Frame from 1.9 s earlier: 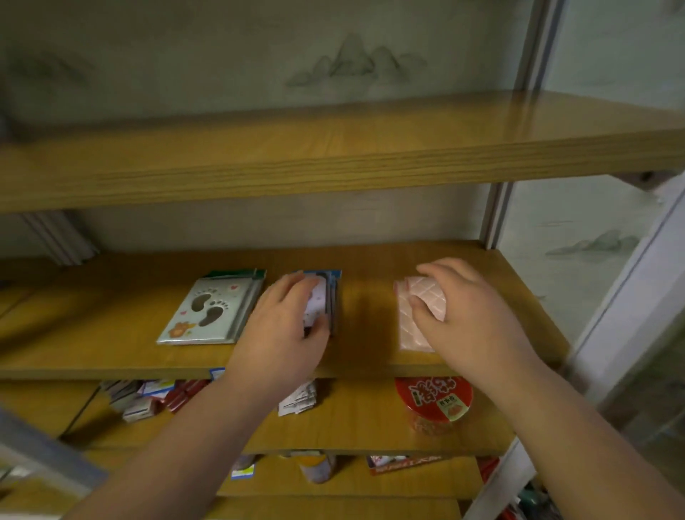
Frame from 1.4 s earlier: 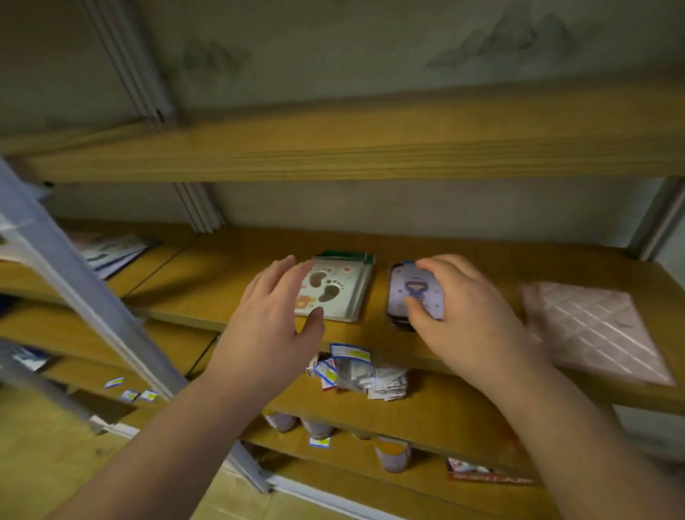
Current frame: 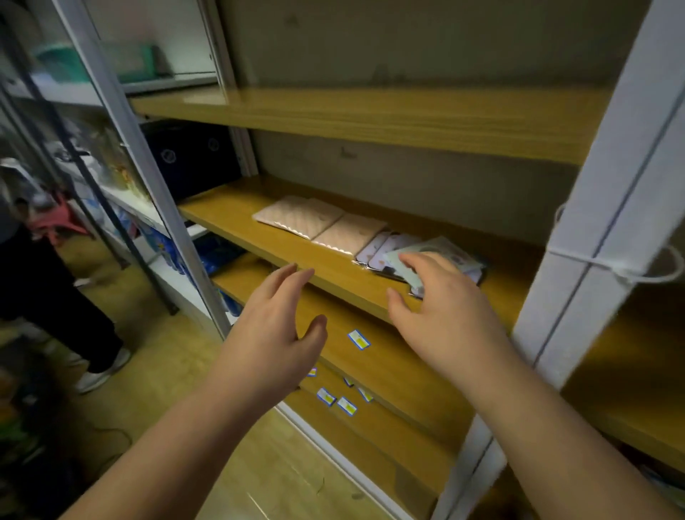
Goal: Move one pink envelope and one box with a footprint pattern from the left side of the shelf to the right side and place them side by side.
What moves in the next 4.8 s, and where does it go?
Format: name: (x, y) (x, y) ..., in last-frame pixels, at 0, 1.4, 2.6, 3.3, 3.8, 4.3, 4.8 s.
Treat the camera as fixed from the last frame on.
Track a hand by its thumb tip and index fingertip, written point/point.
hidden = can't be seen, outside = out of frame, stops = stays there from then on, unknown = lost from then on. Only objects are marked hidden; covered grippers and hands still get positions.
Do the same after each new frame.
pink quilted envelope: (310, 218) (297, 205) (326, 219) (326, 245) (350, 357) outside outside
green Happy Day footprint box: (430, 257) (430, 257) (448, 258) (434, 278) (519, 470) outside outside
left hand: (327, 315)/(310, 258) (298, 211)/(295, 207) (319, 220)/(323, 216) (316, 247)/(319, 233) (323, 360)/(331, 334) outside/(635, 498) outside
right hand: (389, 287)/(398, 250) (331, 240)/(349, 223) (435, 257)/(461, 262) (445, 286)/(462, 281) outside/(577, 481) unknown

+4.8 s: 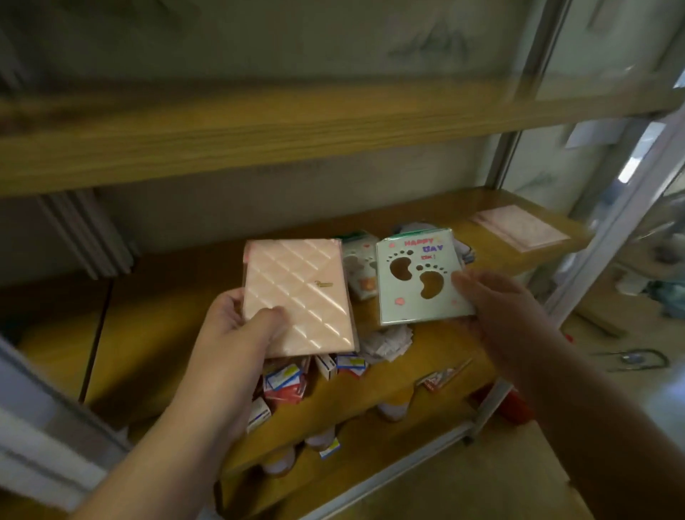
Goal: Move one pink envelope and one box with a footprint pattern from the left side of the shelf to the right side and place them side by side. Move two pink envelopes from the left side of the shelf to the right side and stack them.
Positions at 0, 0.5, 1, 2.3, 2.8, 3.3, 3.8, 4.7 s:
pink quilted envelope: (300, 297) (321, 272) (398, 248) (511, 227) (511, 227) hidden hidden hidden
green Happy Day footprint box: (423, 277) (383, 255) hidden (375, 265) stops
left hand: (280, 307)/(263, 289) (318, 278)/(297, 269) (408, 252)/(377, 247) (525, 229)/(503, 211) (415, 275)/(382, 240) (160, 449)/(89, 386) outside outside
right hand: (454, 275)/(446, 277) (395, 249)/(402, 254) (465, 234)/(460, 218) (560, 235)/(549, 211) (453, 255)/(439, 230) (267, 354)/(254, 311) outside outside

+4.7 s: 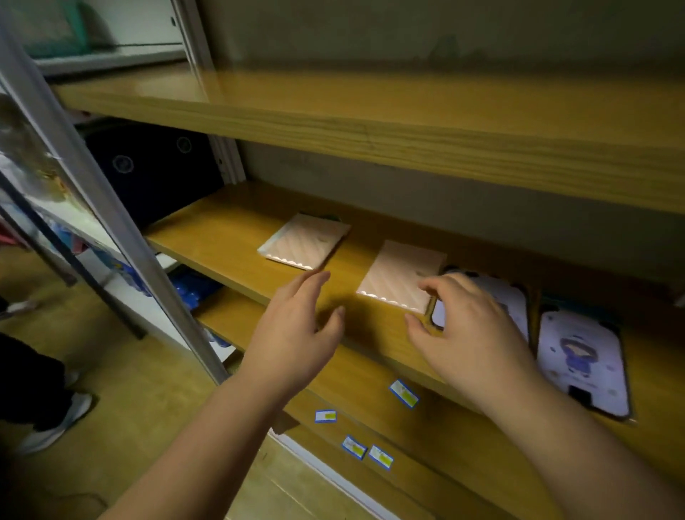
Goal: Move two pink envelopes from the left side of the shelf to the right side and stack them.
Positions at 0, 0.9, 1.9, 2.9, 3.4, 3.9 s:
pink quilted envelope: (305, 240) (284, 235) (303, 242) (309, 246) (374, 308) outside
pink quilted envelope: (401, 274) (401, 274) (388, 260) (411, 270) (532, 361) outside
left hand: (344, 306)/(328, 263) (287, 236)/(272, 222) (296, 242)/(293, 232) (302, 246)/(299, 237) (363, 308)/(360, 289) outside
right hand: (407, 314)/(418, 280) (353, 283)/(372, 260) (355, 274)/(417, 255) (416, 260)/(421, 254) (580, 374)/(571, 358) unknown

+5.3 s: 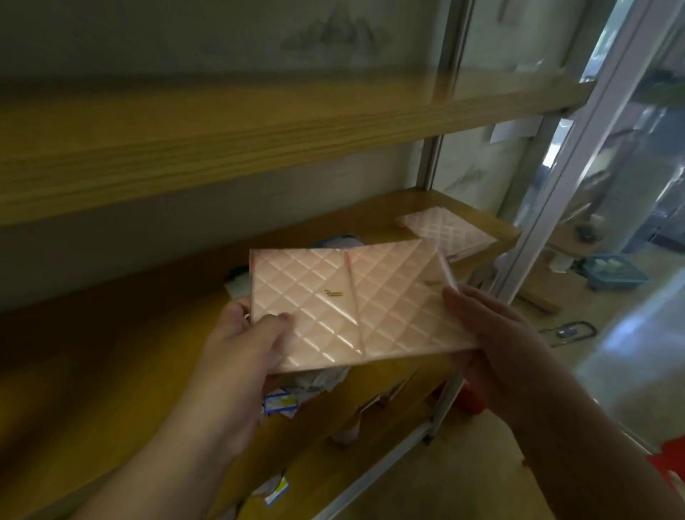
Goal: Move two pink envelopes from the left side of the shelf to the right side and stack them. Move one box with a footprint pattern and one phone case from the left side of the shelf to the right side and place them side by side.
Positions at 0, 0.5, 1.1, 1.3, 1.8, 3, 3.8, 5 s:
pink quilted envelope: (306, 308) (428, 234) (447, 226) (439, 227) hidden hidden hidden hidden
pink quilted envelope: (410, 299) (523, 219) (535, 209) (507, 209) (474, 210) (446, 243) stops
left hand: (287, 315)/(281, 298) (425, 238)/(401, 231) (436, 230)/(413, 216) (434, 231)/(409, 217) (435, 243)/(408, 222) (190, 455)/(89, 395) unknown
right hand: (447, 297)/(427, 291) (542, 218)/(518, 219) (544, 212)/(525, 211) (511, 212)/(500, 208) (460, 216)/(466, 209) (284, 334)/(267, 297) unknown

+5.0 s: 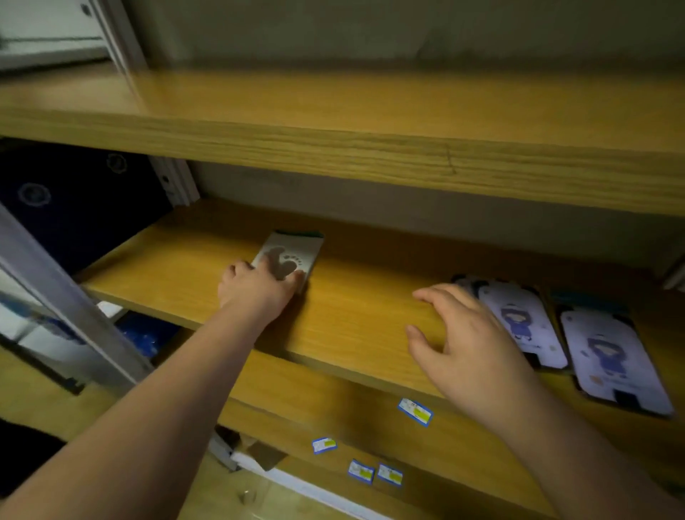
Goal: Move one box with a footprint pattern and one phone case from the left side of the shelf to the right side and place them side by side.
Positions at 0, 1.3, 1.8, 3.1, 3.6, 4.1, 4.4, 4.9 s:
green footprint box with orange label: (286, 261) (419, 303) (427, 305) outside outside outside outside outside
purple cartoon phone case: (520, 324) (511, 318) (518, 325) hidden hidden hidden outside outside
left hand: (301, 268)/(272, 251) (414, 308)/(400, 293) (426, 309)/(411, 292) unknown
right hand: (408, 325)/(410, 289) (486, 330)/(545, 315) (508, 325)/(532, 320) unknown

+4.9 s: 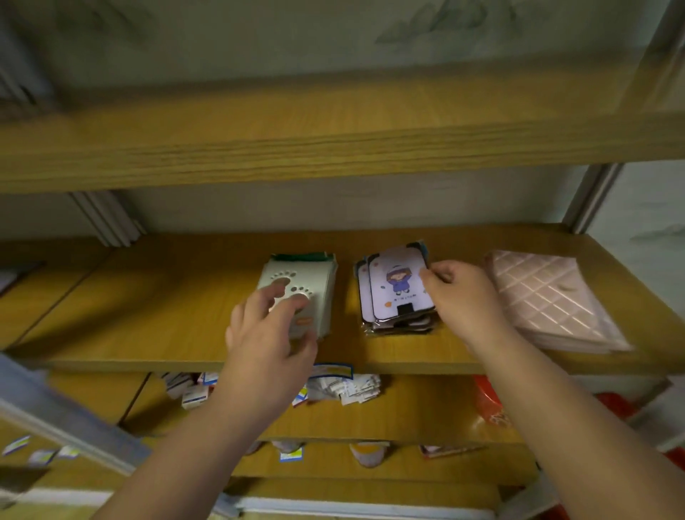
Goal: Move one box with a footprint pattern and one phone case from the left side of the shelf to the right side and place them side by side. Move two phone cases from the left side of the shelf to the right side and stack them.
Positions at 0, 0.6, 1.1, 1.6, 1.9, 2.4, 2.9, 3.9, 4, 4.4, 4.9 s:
purple cartoon phone case: (400, 283) (383, 287) stops
left hand: (312, 332)/(310, 298) (268, 334)/(255, 288) (43, 400)/(24, 343) outside outside outside outside outside outside outside outside
right hand: (423, 269)/(419, 270) (348, 293)/(352, 262) (140, 359)/(156, 304) outside outside outside outside outside outside outside outside

